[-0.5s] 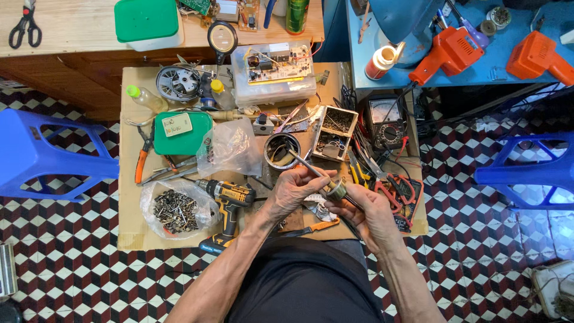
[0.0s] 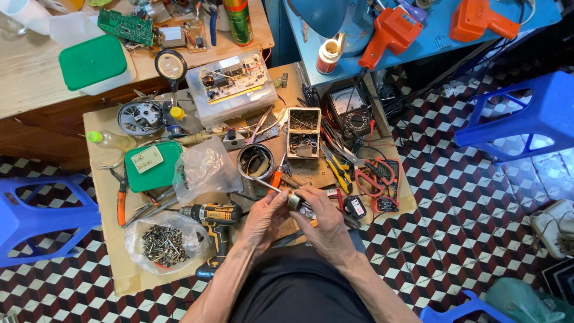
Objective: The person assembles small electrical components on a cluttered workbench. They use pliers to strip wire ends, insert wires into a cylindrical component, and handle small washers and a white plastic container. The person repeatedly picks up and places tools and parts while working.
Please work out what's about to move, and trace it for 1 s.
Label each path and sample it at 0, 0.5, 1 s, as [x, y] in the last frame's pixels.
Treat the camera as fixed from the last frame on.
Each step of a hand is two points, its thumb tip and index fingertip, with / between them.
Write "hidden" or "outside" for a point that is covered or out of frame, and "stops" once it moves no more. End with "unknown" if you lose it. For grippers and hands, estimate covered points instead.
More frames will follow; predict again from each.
metal motor rotor with shaft: [294, 201] [308, 199] [324, 195]
left hand: [281, 194]/[290, 193] [293, 193]/[311, 189] [324, 205]/[320, 189]
right hand: [295, 215]/[300, 191] [325, 199]/[310, 199] [338, 207]/[330, 199]

